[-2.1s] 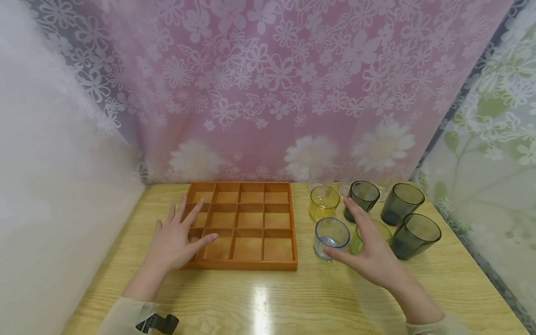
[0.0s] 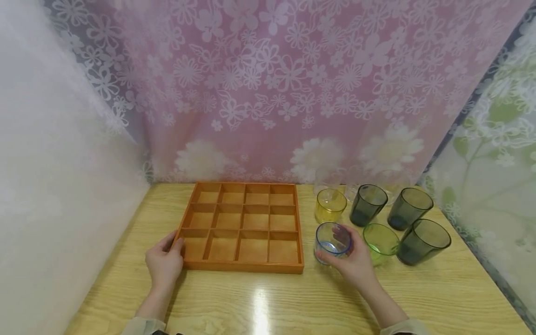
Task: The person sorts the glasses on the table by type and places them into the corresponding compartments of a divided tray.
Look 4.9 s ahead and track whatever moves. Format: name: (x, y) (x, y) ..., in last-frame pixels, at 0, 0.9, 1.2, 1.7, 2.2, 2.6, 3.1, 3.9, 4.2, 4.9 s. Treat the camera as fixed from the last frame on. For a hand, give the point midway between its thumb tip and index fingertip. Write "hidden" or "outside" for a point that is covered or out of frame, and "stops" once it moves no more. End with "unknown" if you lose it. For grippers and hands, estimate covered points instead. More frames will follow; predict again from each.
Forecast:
blue-tinted glass: (332, 243) (325, 232) (320, 226) (303, 215) (284, 203) (270, 191) (250, 183) (235, 180) (232, 183) (228, 187)
right hand: (332, 238) (326, 227) (320, 221) (303, 209) (282, 198) (269, 187) (251, 177) (237, 176) (235, 178) (231, 184)

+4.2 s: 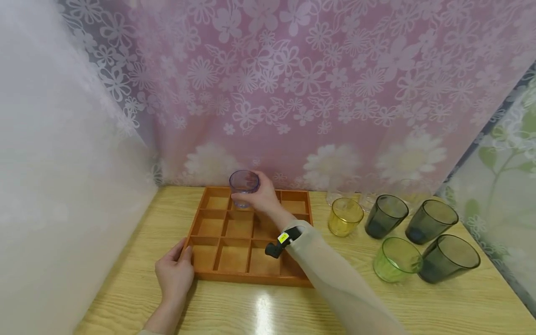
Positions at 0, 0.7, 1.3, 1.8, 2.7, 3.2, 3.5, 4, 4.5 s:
right hand: (247, 184) (242, 189) (244, 190) (250, 189) (284, 200) (324, 211) (353, 216) (389, 224) (401, 232)

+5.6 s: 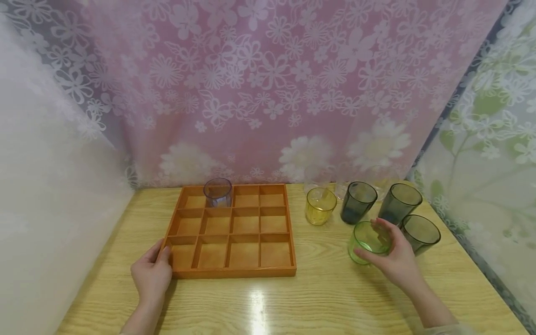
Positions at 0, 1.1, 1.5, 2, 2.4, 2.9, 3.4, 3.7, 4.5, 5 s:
light green glass: (369, 242) (364, 241) (353, 235) (328, 225) (304, 215) (281, 202) (272, 191) (267, 186) (248, 184) (245, 188)
right hand: (371, 232) (363, 233) (351, 228) (327, 221) (302, 211) (281, 198) (271, 185) (268, 180) (250, 178) (248, 181)

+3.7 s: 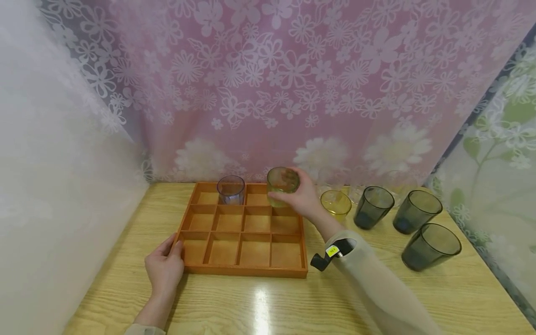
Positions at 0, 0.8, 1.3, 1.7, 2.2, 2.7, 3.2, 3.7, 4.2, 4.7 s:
light green glass: (282, 186) (262, 183) (259, 187) (259, 188) stops
right hand: (282, 180) (264, 177) (262, 180) (262, 183) (262, 186) (271, 184) (296, 187) (341, 198) (400, 206) (438, 215)

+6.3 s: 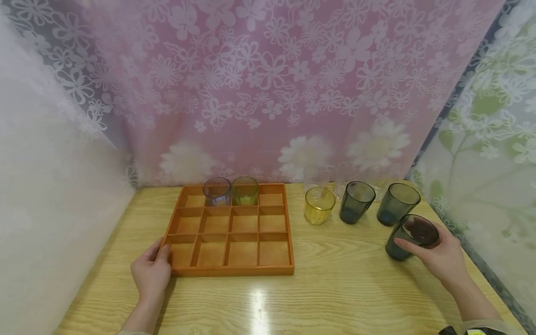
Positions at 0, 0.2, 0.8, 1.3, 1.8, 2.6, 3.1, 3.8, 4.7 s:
tall dark smoky glass: (411, 237) (411, 237) (399, 227) (358, 216) (309, 211) (257, 205) (232, 201) (213, 205) (212, 213)
right hand: (408, 230) (408, 230) (397, 218) (356, 209) (309, 206) (255, 201) (229, 196) (210, 201) (211, 209)

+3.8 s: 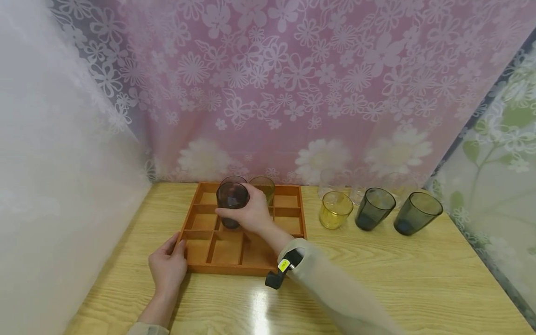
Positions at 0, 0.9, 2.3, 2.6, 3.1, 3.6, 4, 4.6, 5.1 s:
yellow glass: (336, 209) (336, 209) (336, 209) (336, 209) (336, 209) (336, 209) (337, 209) (336, 209) (328, 197)
right hand: (229, 199) (229, 207) (289, 210) (315, 206) (342, 206) (345, 202) (341, 201) (336, 202) (325, 192)

